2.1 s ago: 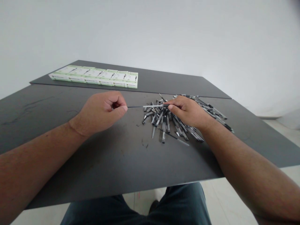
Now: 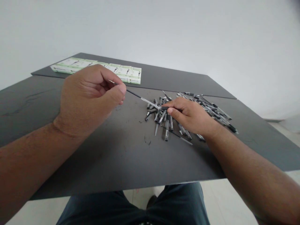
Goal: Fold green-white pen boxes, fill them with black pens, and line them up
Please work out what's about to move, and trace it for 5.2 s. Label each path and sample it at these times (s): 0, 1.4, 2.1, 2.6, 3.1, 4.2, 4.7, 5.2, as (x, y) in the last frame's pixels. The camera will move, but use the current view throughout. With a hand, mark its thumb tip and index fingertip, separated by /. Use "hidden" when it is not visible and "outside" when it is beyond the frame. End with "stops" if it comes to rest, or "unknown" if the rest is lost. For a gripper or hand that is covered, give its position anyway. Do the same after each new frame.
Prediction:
thin pen ink refill: (134, 94) (130, 108) (144, 116) (155, 113) hidden hidden hidden hidden
clear pen barrel with black grip: (172, 109) (166, 115) (166, 116) (166, 114) (177, 98) (173, 102) (173, 102) (170, 106)
left hand: (124, 86)/(122, 89) (136, 111)/(141, 110) (144, 114)/(152, 114) (143, 118)/(149, 104) (139, 116)/(141, 112) (137, 117)/(141, 113) (135, 117)/(136, 116) (132, 118)/(133, 119)
right hand: (167, 109)/(161, 110) (162, 116)/(159, 119) (162, 118)/(158, 121) (162, 116)/(158, 117) (175, 98)/(169, 99) (169, 102)/(165, 104) (170, 102)/(166, 104) (165, 106)/(163, 108)

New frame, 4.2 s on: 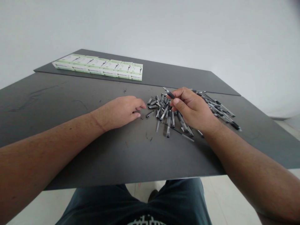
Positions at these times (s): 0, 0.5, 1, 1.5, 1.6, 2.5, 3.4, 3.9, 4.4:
clear pen barrel with black grip: (175, 98) (175, 99) (172, 103) (170, 105) (170, 105) (168, 108) (165, 112) (164, 115) (165, 114)
small silver pen tip cone: hidden hidden hidden hidden hidden (147, 106) (150, 110) stops
left hand: (138, 114)/(143, 110) (136, 114)/(138, 113) (134, 114)/(134, 115) (137, 112)/(135, 115) (137, 111)/(136, 114) (145, 107)/(145, 106) (146, 110)/(147, 110) (147, 113)/(147, 113) (147, 114)/(148, 113)
right hand: (171, 99)/(167, 100) (171, 99)/(168, 101) (167, 103)/(165, 104) (166, 106)/(164, 107) (167, 106)/(164, 107) (167, 111)/(163, 112) (165, 115)/(161, 115) stops

